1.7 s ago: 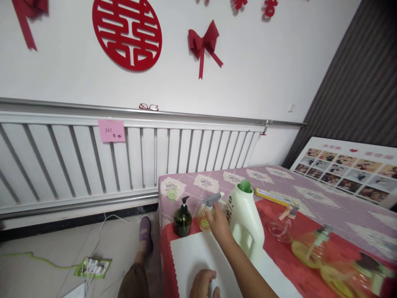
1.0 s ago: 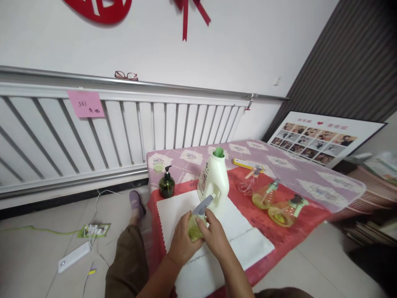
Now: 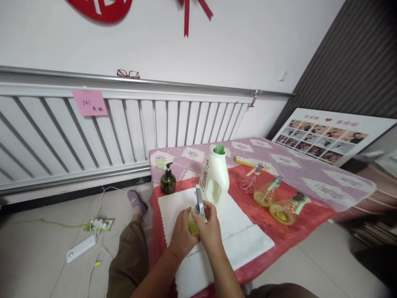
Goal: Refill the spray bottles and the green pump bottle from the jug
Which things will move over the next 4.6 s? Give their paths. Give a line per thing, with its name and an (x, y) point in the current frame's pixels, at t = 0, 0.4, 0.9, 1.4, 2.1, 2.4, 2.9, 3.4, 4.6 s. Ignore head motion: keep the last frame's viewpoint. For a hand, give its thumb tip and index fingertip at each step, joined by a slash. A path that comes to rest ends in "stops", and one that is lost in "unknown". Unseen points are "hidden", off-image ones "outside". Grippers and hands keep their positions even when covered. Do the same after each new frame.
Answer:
small yellow-green spray bottle body: (193, 224) (193, 223) (193, 223) (194, 224) (193, 223) (195, 223) (196, 222) (196, 223) (190, 215)
gray and green trigger spray head: (200, 201) (198, 202) (198, 204) (199, 206) (202, 209) (208, 209) (249, 207) (271, 209) (234, 229)
right hand: (195, 211)/(200, 203) (197, 211)/(198, 203) (196, 211)/(198, 207) (197, 211)/(199, 206) (196, 212)/(199, 203) (199, 208)/(200, 204) (227, 202)/(227, 202) (258, 207)/(260, 201) (231, 203)/(232, 195)

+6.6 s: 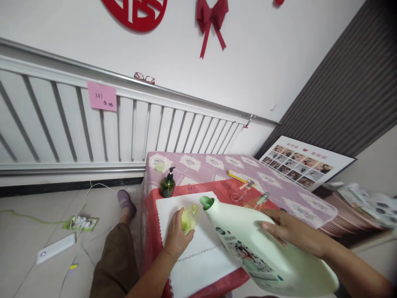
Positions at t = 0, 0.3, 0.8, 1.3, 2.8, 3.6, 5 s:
large pale green detergent jug: (270, 250) (270, 250) (268, 246) (267, 241) (265, 232) stops
right hand: (258, 213)/(260, 216) (250, 221)/(252, 226) (245, 218)/(254, 224) (243, 214)/(249, 219) (239, 209)/(251, 213) stops

